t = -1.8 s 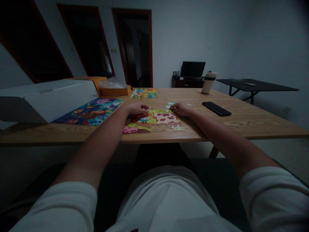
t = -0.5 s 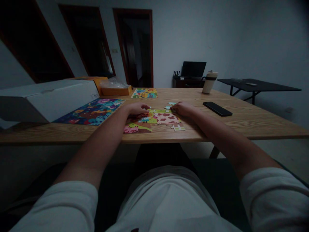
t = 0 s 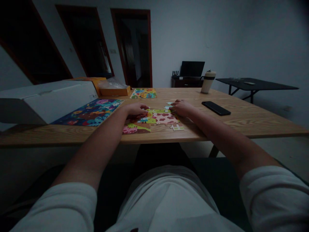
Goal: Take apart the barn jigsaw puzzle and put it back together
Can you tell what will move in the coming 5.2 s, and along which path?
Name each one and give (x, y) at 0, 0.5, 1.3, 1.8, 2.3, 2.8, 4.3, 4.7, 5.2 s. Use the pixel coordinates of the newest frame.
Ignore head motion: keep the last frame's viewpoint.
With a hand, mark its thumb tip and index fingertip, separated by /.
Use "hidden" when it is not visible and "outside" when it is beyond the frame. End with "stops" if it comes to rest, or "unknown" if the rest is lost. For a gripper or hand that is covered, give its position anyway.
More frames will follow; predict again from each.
light blue jigsaw piece: hidden (184, 108) (175, 107) (173, 109) (164, 111) (147, 103) (162, 109) (164, 108) (161, 108)
left hand: (148, 113)/(149, 109) (149, 115)/(149, 110) (148, 115)/(149, 110) (147, 114)/(148, 109) (161, 115)/(162, 107) (146, 102)/(149, 98) (160, 109)/(162, 109) stops
right hand: (172, 112)/(170, 112) (186, 110)/(188, 110) (177, 105)/(177, 108) (176, 106)/(175, 110) (167, 112)/(167, 111) (175, 110)/(175, 108) (179, 109)/(179, 103) (177, 109)/(177, 104) (174, 106)/(174, 105)

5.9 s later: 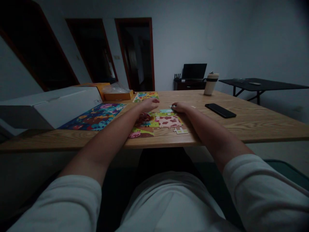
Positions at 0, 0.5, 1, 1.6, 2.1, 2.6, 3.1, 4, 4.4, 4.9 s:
green jigsaw piece with teal back: (173, 106) (178, 105) (160, 105) (174, 107) (175, 110) (174, 109) (171, 107) (167, 109) (165, 130) (161, 133)
left hand: (157, 107)/(159, 104) (152, 103)/(153, 101) (160, 108)/(159, 102) (151, 113)/(155, 112) (151, 116)/(158, 114) stops
right hand: (172, 107)/(171, 107) (177, 107)/(178, 102) (160, 106)/(161, 104) (171, 105)/(171, 104) (173, 106)/(171, 104) (174, 106)/(171, 104) (172, 103)/(170, 102) (169, 110)/(166, 109) (169, 129)/(167, 125) (167, 137)/(162, 131)

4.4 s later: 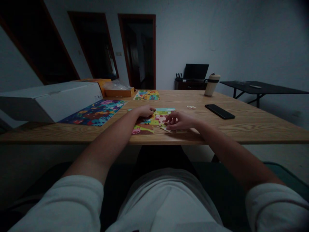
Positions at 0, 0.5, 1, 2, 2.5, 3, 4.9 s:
green jigsaw piece with teal back: (165, 128) (161, 131) (158, 131) (159, 130) (158, 132) (157, 131) (164, 122)
right hand: (169, 127)/(167, 123) (166, 135)/(162, 129) (166, 130)/(160, 131) (165, 125)/(161, 124) (161, 133)/(159, 133) (160, 133)/(156, 131) (192, 117)/(188, 114)

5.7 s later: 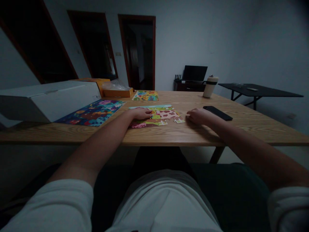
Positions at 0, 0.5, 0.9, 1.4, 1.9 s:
small pale jigsaw piece: (188, 115) (186, 115) (168, 122) stops
right hand: (189, 118)/(189, 118) (187, 117)/(185, 115) (167, 126)/(165, 125) stops

